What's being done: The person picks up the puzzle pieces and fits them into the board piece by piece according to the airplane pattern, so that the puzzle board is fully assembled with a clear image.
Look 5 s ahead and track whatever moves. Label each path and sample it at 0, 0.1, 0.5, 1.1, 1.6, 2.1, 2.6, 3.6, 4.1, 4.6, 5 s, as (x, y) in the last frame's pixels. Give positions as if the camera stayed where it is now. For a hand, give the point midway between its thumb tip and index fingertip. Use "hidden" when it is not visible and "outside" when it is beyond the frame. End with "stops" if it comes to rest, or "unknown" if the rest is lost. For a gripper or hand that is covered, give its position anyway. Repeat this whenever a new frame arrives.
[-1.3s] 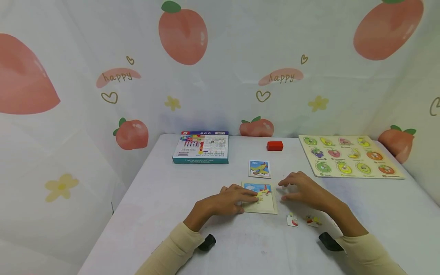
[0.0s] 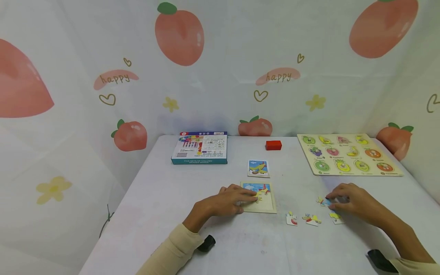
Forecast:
blue puzzle piece with yellow tab: (324, 202) (324, 202) (324, 201) (321, 200) (301, 196) (282, 194) (270, 193) (265, 196) stops
right hand: (326, 205) (326, 205) (326, 205) (324, 204) (304, 200) (284, 196) (271, 196) (265, 200) stops

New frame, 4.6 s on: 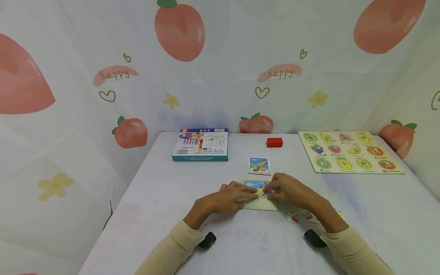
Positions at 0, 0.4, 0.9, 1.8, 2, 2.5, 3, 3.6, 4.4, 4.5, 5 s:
white puzzle piece with red patch: (293, 217) (293, 217) (293, 217) (292, 216) (293, 216) (291, 216) (288, 214) (274, 205) (255, 199) (253, 199) (250, 200)
right hand: (265, 198) (265, 198) (265, 196) (289, 218) (292, 221) (291, 223) (289, 219) (275, 209) (255, 203) (254, 203) (249, 204)

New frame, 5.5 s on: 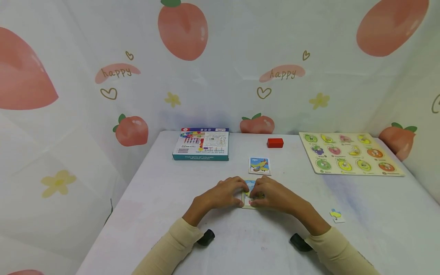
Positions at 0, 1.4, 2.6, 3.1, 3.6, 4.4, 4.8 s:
puzzle piece with yellow and red pattern: hidden hidden (312, 217) (312, 218) (312, 216) (294, 206) (279, 204)
right hand: (248, 204) (258, 203) (311, 222) (314, 224) (314, 223) (297, 211) (282, 209)

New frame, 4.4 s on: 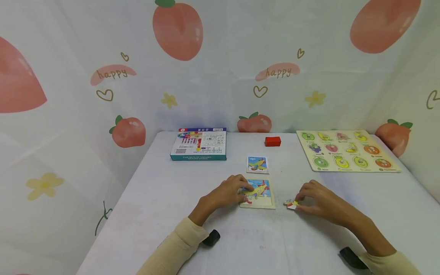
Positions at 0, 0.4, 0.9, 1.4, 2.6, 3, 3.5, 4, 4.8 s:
puzzle piece with yellow and red pattern: (291, 205) (277, 203) (263, 201) (257, 200) stops
right hand: (295, 210) (280, 207) (266, 204) (260, 204) (255, 206) (255, 205) (256, 204) (257, 205) (260, 202)

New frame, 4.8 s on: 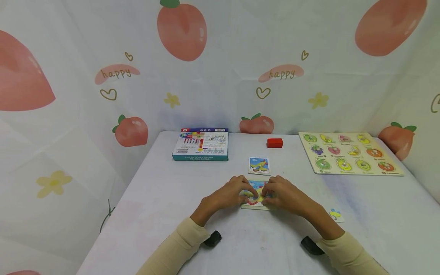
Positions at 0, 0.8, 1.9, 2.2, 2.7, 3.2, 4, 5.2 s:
white puzzle piece with yellow wing tip: (336, 215) (336, 215) (337, 215) (336, 215) (333, 212) (307, 204) (272, 198) (267, 200)
right hand: (261, 203) (285, 196) (339, 219) (340, 220) (337, 219) (309, 210) (275, 204) (267, 204)

